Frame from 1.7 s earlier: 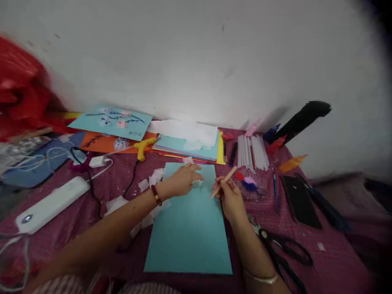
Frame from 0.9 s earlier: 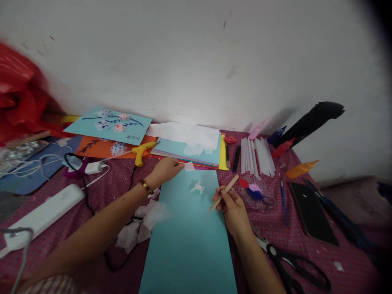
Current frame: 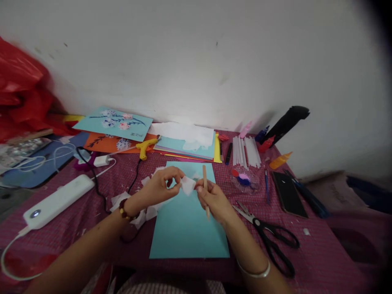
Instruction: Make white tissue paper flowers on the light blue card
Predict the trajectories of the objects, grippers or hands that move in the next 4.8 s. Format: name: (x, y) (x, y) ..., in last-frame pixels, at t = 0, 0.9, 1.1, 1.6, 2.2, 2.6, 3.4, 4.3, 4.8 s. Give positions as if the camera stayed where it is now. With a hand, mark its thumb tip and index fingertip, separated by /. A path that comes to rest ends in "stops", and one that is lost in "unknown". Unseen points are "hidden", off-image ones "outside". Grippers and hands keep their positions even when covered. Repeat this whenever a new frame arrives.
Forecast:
wooden craft stick: (206, 191) (222, 181) (196, 183) (200, 179) (222, 167) (203, 164) (204, 165) (201, 164) (205, 164)
white tissue square: (188, 185) (180, 188) (181, 191) (177, 174) (174, 158) (184, 169) (190, 173) stops
white tissue square: hidden (216, 193) (206, 190) (183, 183) (218, 191) stops
left hand: (179, 184)/(178, 187) (173, 189)/(170, 193) (169, 190)/(171, 192) (168, 170)/(173, 181) (169, 163)/(169, 164) (180, 169)/(180, 172) (185, 175)/(188, 178) (185, 174)/(189, 174) (182, 171)/(187, 172)
right hand: (197, 187)/(197, 189) (208, 182)/(209, 181) (183, 187)/(188, 187) (186, 181)/(191, 182) (215, 167)/(212, 168) (199, 165)/(198, 164) (201, 166)/(199, 164) (197, 168)/(195, 167) (202, 163)/(201, 163)

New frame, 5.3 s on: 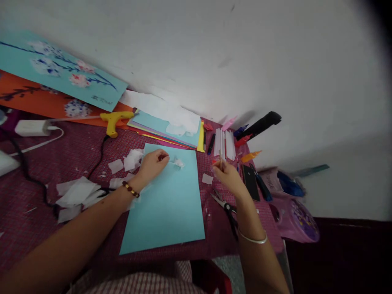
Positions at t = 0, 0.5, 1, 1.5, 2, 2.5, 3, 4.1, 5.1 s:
wooden craft stick: (221, 162) (216, 171) (215, 172) (218, 169) (219, 171) (211, 165) (206, 163) (209, 163) (217, 167)
white tissue square: (173, 158) (168, 156) (172, 161) (178, 166) (182, 169) (168, 154) (166, 153) (182, 175) (176, 147)
left hand: (167, 158)/(168, 159) (163, 152)/(164, 155) (169, 157)/(170, 165) (175, 164)/(173, 172) (180, 172)/(180, 170) (166, 157)/(162, 160) (162, 155)/(156, 159) (179, 173)/(176, 177) (177, 152)/(170, 152)
right hand: (216, 167)/(216, 168) (209, 178)/(209, 181) (210, 181)/(211, 184) (211, 176)/(213, 179) (210, 178)/(210, 180) (203, 166)/(202, 164) (197, 163)/(197, 161) (203, 160)/(202, 161) (217, 165)/(217, 164)

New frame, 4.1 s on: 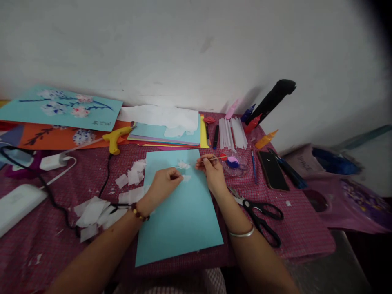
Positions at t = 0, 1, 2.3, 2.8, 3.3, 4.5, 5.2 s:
wooden craft stick: (212, 159) (221, 162) (205, 166) (209, 165) stops
white tissue square: (186, 178) (168, 152) (181, 166) stops
left hand: (182, 177)/(180, 181) (168, 157)/(162, 158) (176, 164)/(172, 168) (176, 166)/(173, 169) (180, 173)/(180, 169) (181, 166)/(181, 171) (178, 160)/(177, 168)
right hand: (205, 158)/(205, 159) (220, 159)/(220, 159) (198, 165)/(197, 167) (200, 163)/(199, 164) (202, 162)/(200, 165) (204, 162)/(201, 164) (198, 163)/(196, 165)

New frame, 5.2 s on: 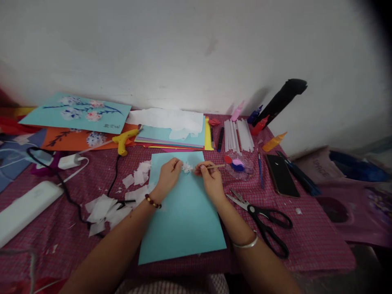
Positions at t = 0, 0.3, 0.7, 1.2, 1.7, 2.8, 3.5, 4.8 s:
wooden craft stick: (211, 167) (218, 166) (204, 171) (217, 165) (217, 168) (200, 171) (200, 166) (195, 170)
white tissue square: hidden hidden (152, 195) (152, 195) (157, 204) (172, 177) (179, 164) (183, 168)
left hand: (181, 162)/(181, 170) (176, 159)/(177, 162) (171, 156)/(170, 159) (155, 163)/(154, 166) (153, 206)/(161, 205) (168, 175)/(173, 177) (177, 167)/(181, 169) (180, 168)/(184, 167)
right hand: (201, 165)/(199, 168) (209, 164)/(206, 165) (197, 170)/(193, 172) (215, 160)/(213, 161) (219, 161)/(217, 162) (194, 169)/(192, 170) (197, 164)/(195, 166) (189, 169)/(185, 171)

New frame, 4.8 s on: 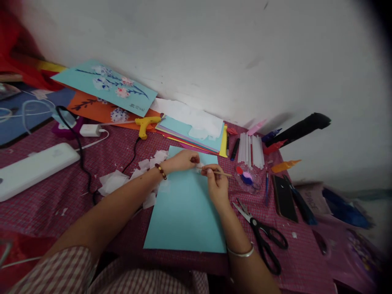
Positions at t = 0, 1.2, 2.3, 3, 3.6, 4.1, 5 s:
wooden craft stick: (214, 171) (227, 171) (237, 175) (238, 184) (219, 193) (234, 177) (235, 176)
white tissue square: hidden hidden (148, 200) (205, 203) (204, 196) (202, 168) (209, 178)
left hand: (194, 165)/(198, 165) (191, 134)/(187, 146) (144, 204)/(145, 206) (199, 196)/(194, 199) (202, 193)/(196, 194) (201, 169)/(196, 170) (204, 179)/(202, 181)
right hand: (209, 169)/(204, 170) (226, 166)/(223, 167) (237, 171)/(235, 172) (233, 178)/(227, 178) (211, 196)/(214, 198) (227, 173)/(221, 174) (231, 169)/(227, 171)

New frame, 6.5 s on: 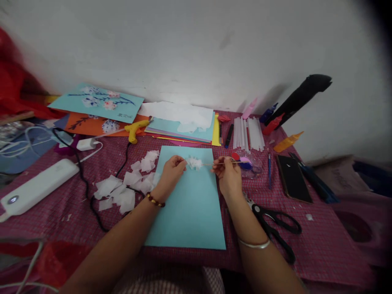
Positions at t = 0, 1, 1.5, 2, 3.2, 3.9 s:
wooden craft stick: (224, 163) (214, 168) (215, 167) (215, 167) (219, 168) (215, 168)
white tissue square: (105, 204) (105, 204) (105, 204) (105, 204) (100, 182) (190, 157)
pile of white tissue squares: (122, 188) (122, 188) (134, 183) (145, 166) (139, 168) (139, 168)
black glue gun cord: (98, 219) (98, 219) (95, 230) (115, 187) (112, 196) (112, 196)
left hand: (187, 162)/(186, 165) (109, 211)/(106, 188) (117, 190)/(123, 189) (136, 150)/(140, 148) (104, 179)/(94, 187) (191, 153)/(188, 155)
right hand: (227, 156)/(223, 159) (215, 162)/(208, 167) (214, 162)/(208, 166) (216, 161)/(209, 165) (216, 163)/(211, 165) (209, 164)/(205, 167)

